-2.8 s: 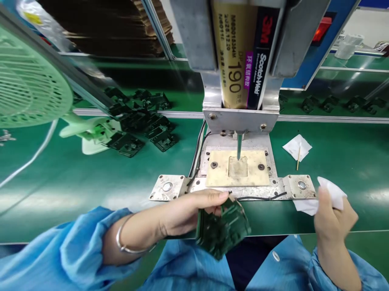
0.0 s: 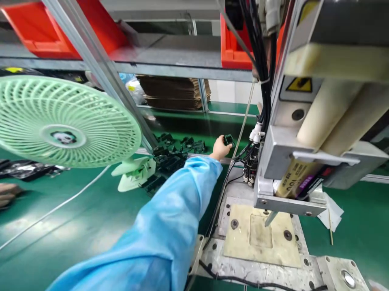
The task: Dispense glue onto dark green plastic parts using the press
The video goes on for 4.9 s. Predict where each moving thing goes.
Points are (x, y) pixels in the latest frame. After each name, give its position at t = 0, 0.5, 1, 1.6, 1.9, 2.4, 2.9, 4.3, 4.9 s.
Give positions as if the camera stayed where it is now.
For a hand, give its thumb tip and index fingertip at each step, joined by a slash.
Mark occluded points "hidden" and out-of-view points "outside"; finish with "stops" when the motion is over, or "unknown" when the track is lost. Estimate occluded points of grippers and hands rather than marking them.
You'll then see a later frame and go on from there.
white wiping tissue: hidden hidden hidden outside outside (361, 287) (362, 283) (362, 282) (366, 285)
dark green plastic part: hidden (193, 168) (190, 199) (246, 252) (264, 228) stops

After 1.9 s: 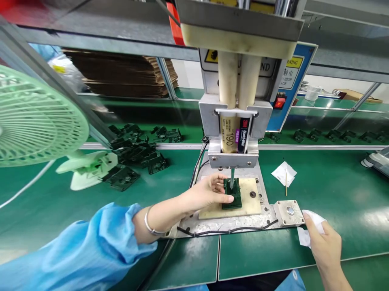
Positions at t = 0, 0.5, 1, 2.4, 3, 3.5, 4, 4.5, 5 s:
white wiping tissue: (311, 228) (301, 219) (304, 217) stops
left hand: (234, 200)/(230, 185) (190, 199)/(188, 184) (166, 207)/(172, 202) (167, 209)/(171, 203) (169, 209)/(170, 203) (170, 208)/(170, 204) (172, 208)/(171, 204) (170, 209)/(169, 205) (221, 208)/(215, 177)
right hand: (303, 214)/(307, 229) (292, 205)/(295, 211) (291, 204)/(296, 208) (290, 203)/(296, 206) (291, 203)/(297, 201) (291, 203)/(297, 201) (293, 203)/(300, 200) (294, 205)/(301, 203) (292, 206)/(299, 205)

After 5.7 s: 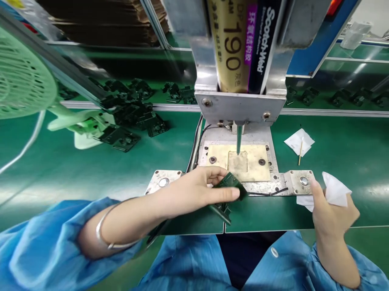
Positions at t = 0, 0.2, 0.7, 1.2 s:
white wiping tissue: (328, 192) (295, 230) outside (248, 281)
dark green plastic part: (233, 198) (230, 214) (228, 241) (231, 273)
right hand: (309, 181)/(317, 182) (277, 231)/(285, 224) outside (243, 284)/outside

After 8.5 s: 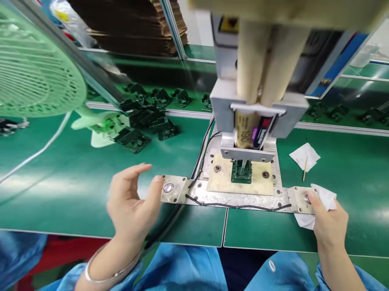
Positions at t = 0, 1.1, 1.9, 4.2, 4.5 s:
white wiping tissue: (317, 206) (334, 219) (264, 266) (318, 215) (318, 215)
dark green plastic part: (241, 171) (226, 205) (248, 252) hidden hidden
right hand: (307, 190)/(312, 193) (321, 206)/(327, 207) (253, 263)/(250, 276) (316, 196)/(310, 203) (314, 198)/(314, 212)

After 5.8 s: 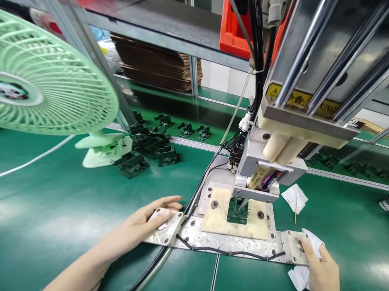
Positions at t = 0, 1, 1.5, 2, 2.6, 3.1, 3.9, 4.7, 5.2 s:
white wiping tissue: (307, 259) hidden hidden (309, 253) (309, 258) (311, 257) (311, 258) outside outside
dark green plastic part: (238, 210) (238, 210) (238, 210) (238, 210) (238, 210) (238, 210) (238, 210) outside outside
left hand: (173, 210)/(182, 197) (178, 209)/(183, 204) (177, 209)/(182, 207) (177, 209)/(177, 216) (176, 212)/(174, 211) (182, 212)/(177, 209) (213, 217)/(208, 182) (246, 251)/(248, 281) outside

